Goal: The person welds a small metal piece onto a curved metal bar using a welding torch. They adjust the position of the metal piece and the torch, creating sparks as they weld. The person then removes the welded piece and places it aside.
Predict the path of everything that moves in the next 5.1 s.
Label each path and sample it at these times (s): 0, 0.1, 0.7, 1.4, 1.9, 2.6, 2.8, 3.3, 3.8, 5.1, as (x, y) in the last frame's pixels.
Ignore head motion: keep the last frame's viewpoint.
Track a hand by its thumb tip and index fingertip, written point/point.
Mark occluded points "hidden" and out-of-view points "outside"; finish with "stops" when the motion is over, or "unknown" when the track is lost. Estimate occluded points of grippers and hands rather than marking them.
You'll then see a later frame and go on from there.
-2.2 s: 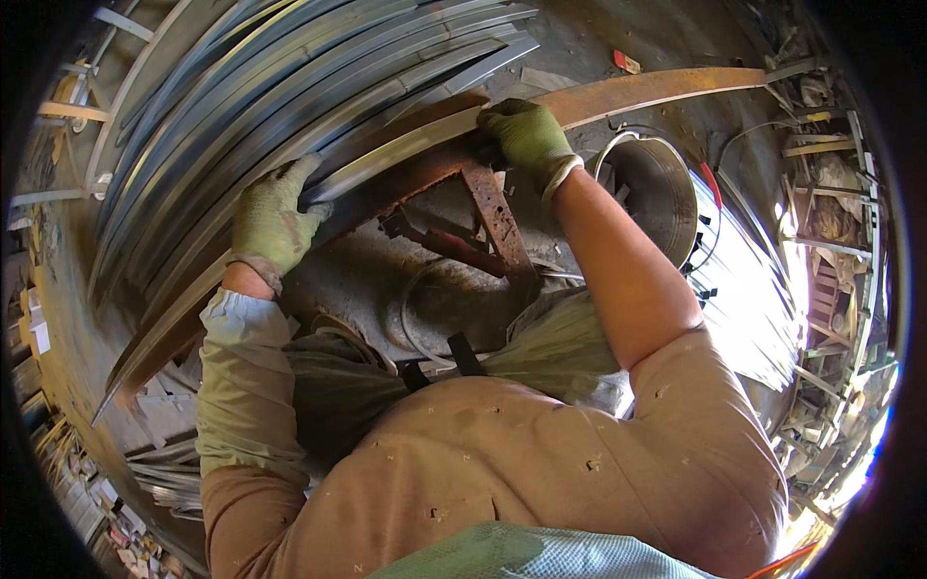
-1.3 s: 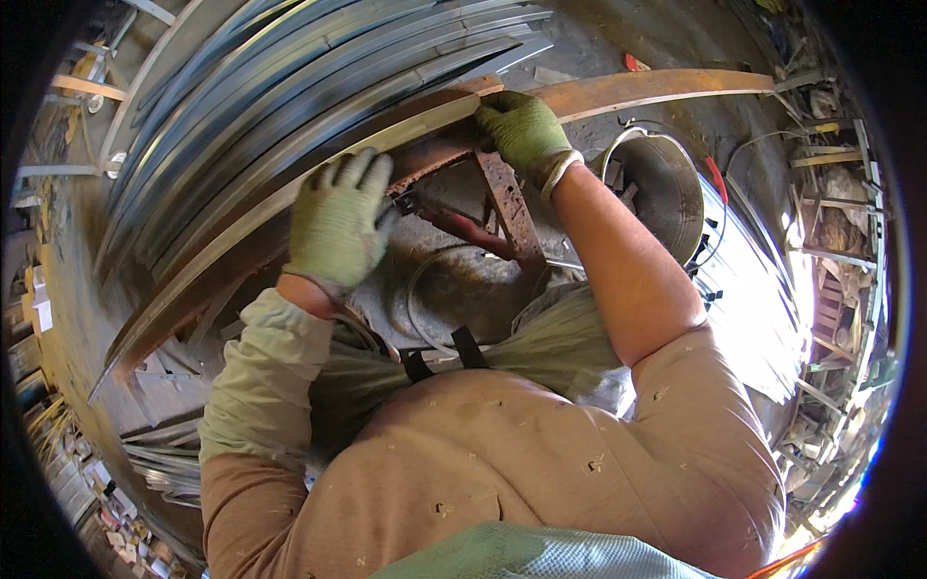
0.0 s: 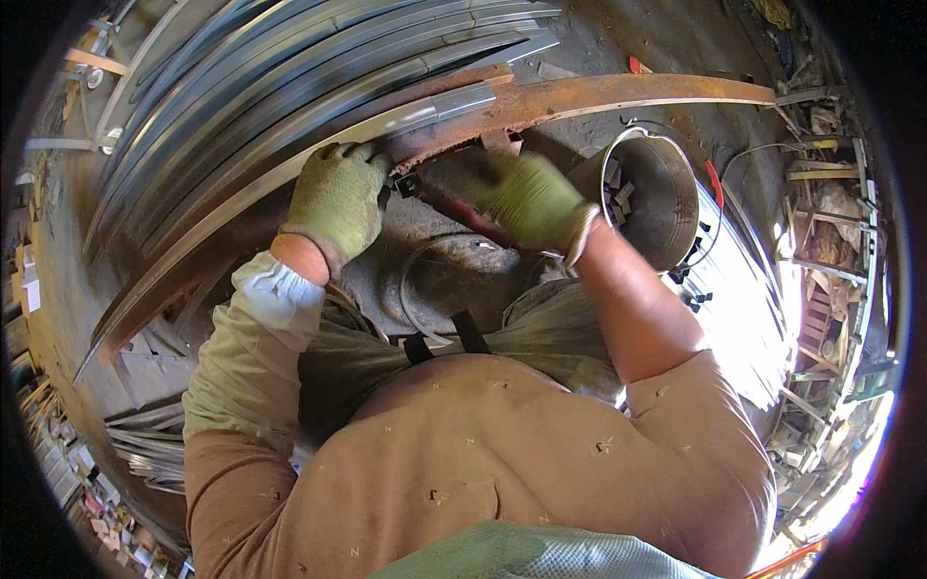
red-handled welding torch: (452, 207) (452, 207) (450, 215) (640, 106) (574, 82) (510, 70) (481, 65) (446, 77) (443, 79) (565, 68)
long curved metal bar: (272, 177) (266, 182) (247, 196) (270, 180) (297, 162) (312, 158) (312, 158) (312, 158) (312, 158) (305, 165)
short rectangular metal tube piece: (463, 98) (463, 98) (463, 98) (463, 98) (463, 98) (463, 98) (463, 98) (446, 108) (446, 109) (458, 103)
left hand: (377, 195)/(378, 167) (369, 186)/(376, 161) (364, 190)/(362, 158) (405, 196)/(400, 149) (452, 189)/(436, 143) (453, 201)/(441, 150) (455, 198)/(441, 146) (447, 183)/(444, 154) (447, 185)/(447, 150) (422, 129)/(405, 79)
right hand: (453, 210)/(444, 162) (422, 240)/(432, 194) (458, 241)/(476, 193) (642, 149)/(627, 124) (590, 115)/(581, 107) (525, 110)/(527, 98) (486, 113)/(494, 94) (461, 129)/(465, 106) (461, 133)/(463, 100) (588, 100)/(581, 91)

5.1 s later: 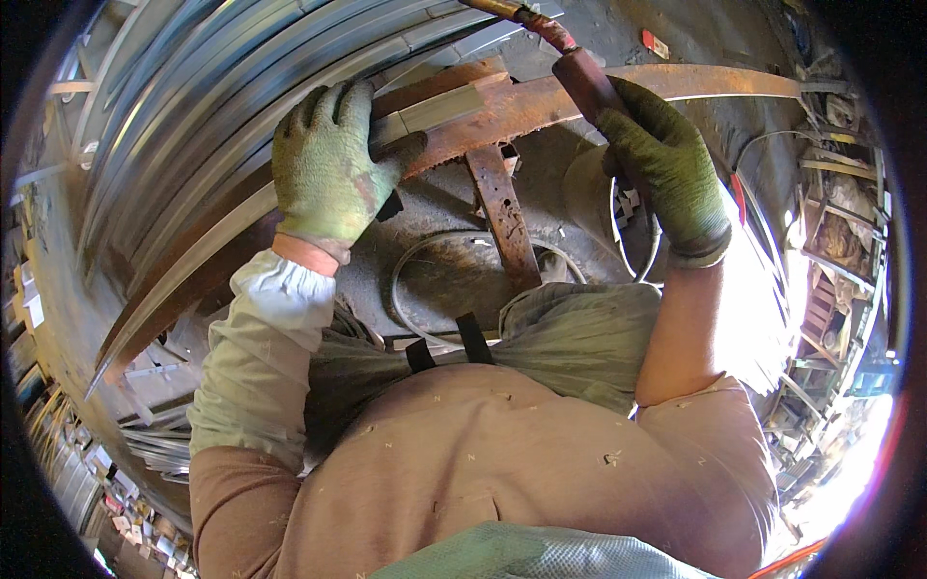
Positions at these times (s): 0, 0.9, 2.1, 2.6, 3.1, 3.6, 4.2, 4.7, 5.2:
red-handled welding torch: (578, 74) (581, 87) (542, 163) (620, 136) (661, 134) (691, 140) (628, 146) (488, 126) (473, 107)
long curved metal bar: (265, 201) (272, 194) (230, 298) stops
short rectangular metal tube piece: (440, 109) (440, 109) (278, 73) (249, 101) (237, 126) (246, 158) (422, 214) (451, 259) (447, 242)
left hand: (396, 144)/(371, 85) (383, 146)/(372, 85) (256, 130)/(251, 105) (226, 167)/(233, 124) (221, 188)/(229, 147) (183, 195)/(248, 146) (360, 221)/(403, 211) (398, 249)/(437, 219) (429, 263)/(452, 230)
right hand: (606, 116)/(595, 94) (603, 119)/(593, 102) (573, 195)/(561, 149) (630, 180)/(624, 148) (670, 151)/(668, 145) (703, 160)/(693, 156) (571, 278)/(606, 121) (453, 252)/(529, 102) (439, 220)/(520, 90)

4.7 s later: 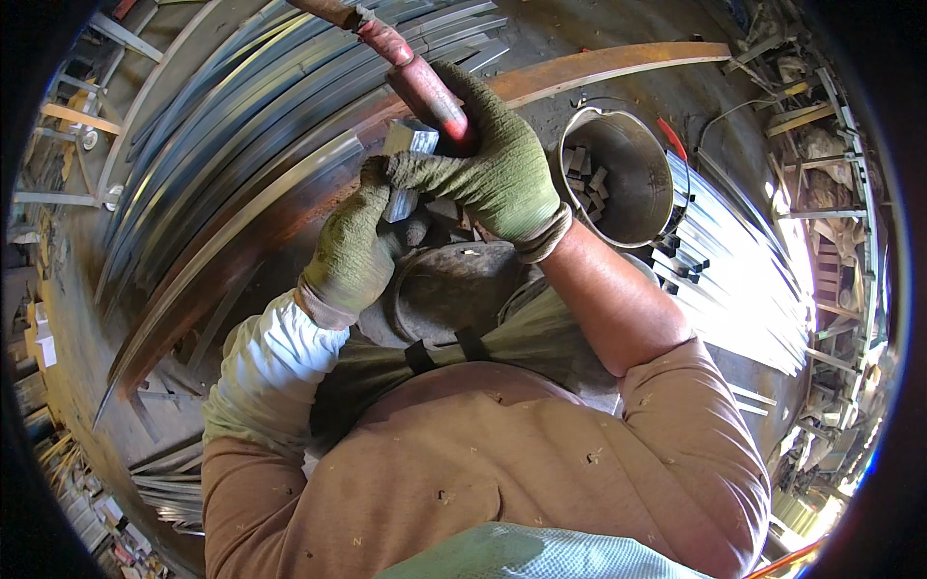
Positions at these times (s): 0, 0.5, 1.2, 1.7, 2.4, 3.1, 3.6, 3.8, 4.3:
red-handled welding torch: (419, 84) (416, 86) (474, 57) (482, 70) (429, 82) (404, 99) (404, 99) (404, 97) (470, 56)
short rectangular metal tube piece: (407, 162) (408, 164) (390, 139) (385, 126) stops
left hand: (377, 177)/(405, 165) (401, 196)/(419, 178) (378, 156)/(374, 126) (378, 147)/(355, 97) (313, 183)/(302, 147) (332, 184)/(313, 137) (386, 202)/(377, 177) (385, 200)/(378, 172) (402, 215)/(382, 166)
right hand: (409, 162)/(444, 72) (402, 155)/(448, 78) (458, 89)/(474, 84) (475, 100)/(487, 83) (433, 110)/(444, 112) (411, 124)/(423, 131) (411, 123)/(424, 132) (409, 120)/(422, 130) (478, 76)/(475, 85)

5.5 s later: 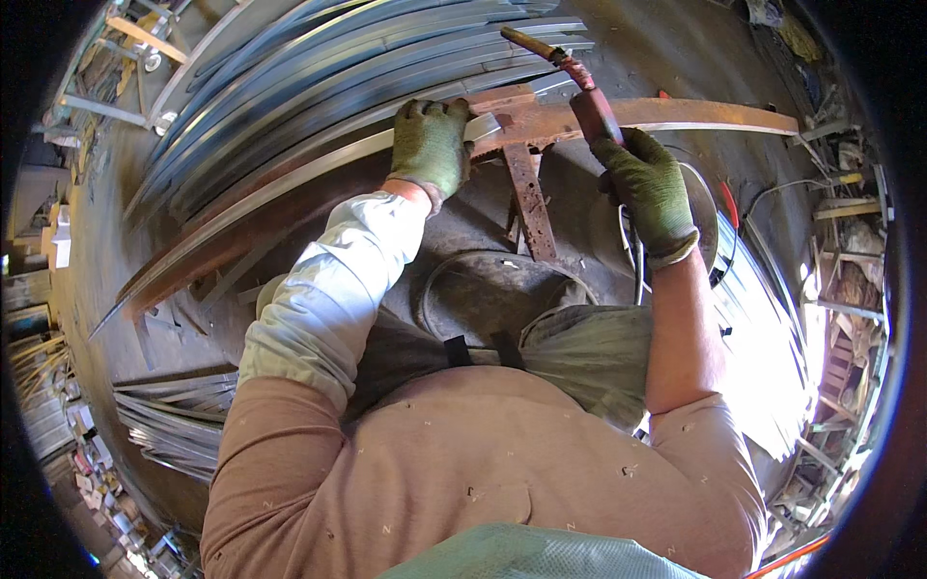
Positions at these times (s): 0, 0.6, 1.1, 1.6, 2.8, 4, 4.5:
red-handled welding torch: (592, 113) (599, 117) (596, 109) (569, 103) (561, 154) (571, 145) (572, 144)
long curved metal bar: (290, 179) (304, 172) (277, 180) (281, 182) (322, 170) (317, 172) (315, 173)
left hand: (462, 140)/(462, 113) (453, 122)/(448, 100) (249, 194)/(249, 169) (251, 196)/(251, 181) (444, 194)/(441, 156) (453, 198)/(443, 161) (445, 184)/(445, 164)
right hand: (599, 136)/(591, 136) (609, 150)/(602, 142) (605, 144)/(597, 137) (578, 136)/(578, 132) (580, 183)/(579, 168) (584, 175)/(583, 165) (586, 177)/(587, 166)

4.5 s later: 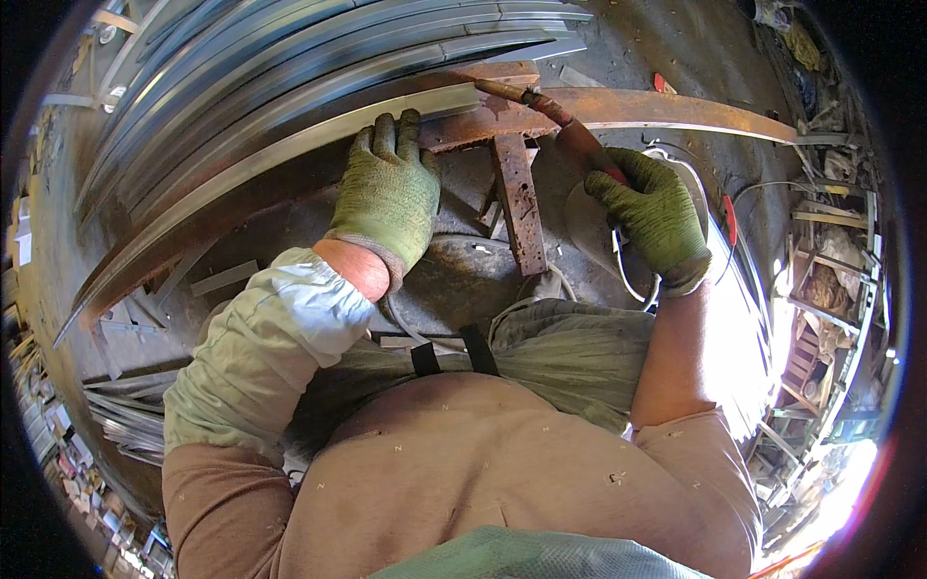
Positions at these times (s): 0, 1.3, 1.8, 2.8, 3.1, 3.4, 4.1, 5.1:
red-handled welding torch: (578, 142) (582, 157) (573, 143) (555, 128) (542, 133) (525, 134) (515, 131) (511, 131)
left hand: (419, 176)/(419, 149) (427, 194)/(417, 158) (425, 197)/(420, 150) (456, 166)/(452, 107) (449, 158)/(451, 109) (448, 155)/(453, 110) (450, 158)/(450, 108) (450, 159)/(444, 109)
right hand: (592, 186)/(590, 167) (598, 196)/(593, 180) (595, 178)/(591, 166) (578, 156)/(565, 144) (565, 164)/(553, 151) (548, 157)/(537, 139) (534, 153)/(527, 137) (534, 151)/(526, 138)

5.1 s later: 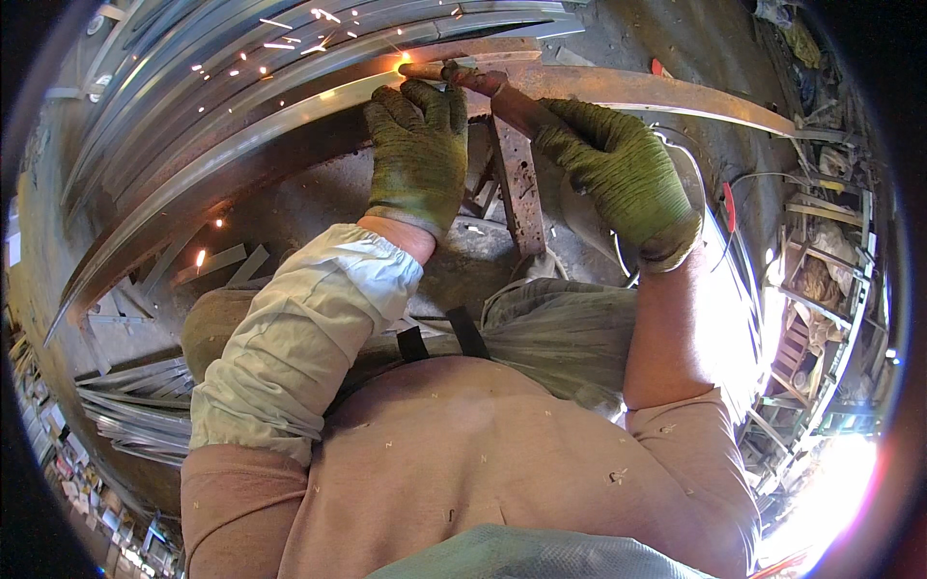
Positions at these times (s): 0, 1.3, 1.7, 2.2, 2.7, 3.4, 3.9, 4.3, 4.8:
red-handled welding torch: (514, 106) (557, 90) (541, 145) (511, 166) (508, 164) (508, 162) (496, 178) stops
left hand: (446, 136)/(440, 84) (443, 137)/(435, 93) (472, 196)/(466, 119) (516, 236)/(499, 159) (513, 236)/(498, 148) (517, 225)/(499, 139) (503, 242)/(480, 190) (490, 239)/(467, 185) (494, 240)/(474, 186)
right hand: (539, 126)/(529, 114) (581, 121)/(556, 91) (562, 173)/(542, 162) (529, 188)/(528, 179) (521, 186)/(514, 174) (525, 184)/(518, 173) (507, 206)/(508, 184) (501, 203)/(504, 182) (497, 208)/(504, 183)

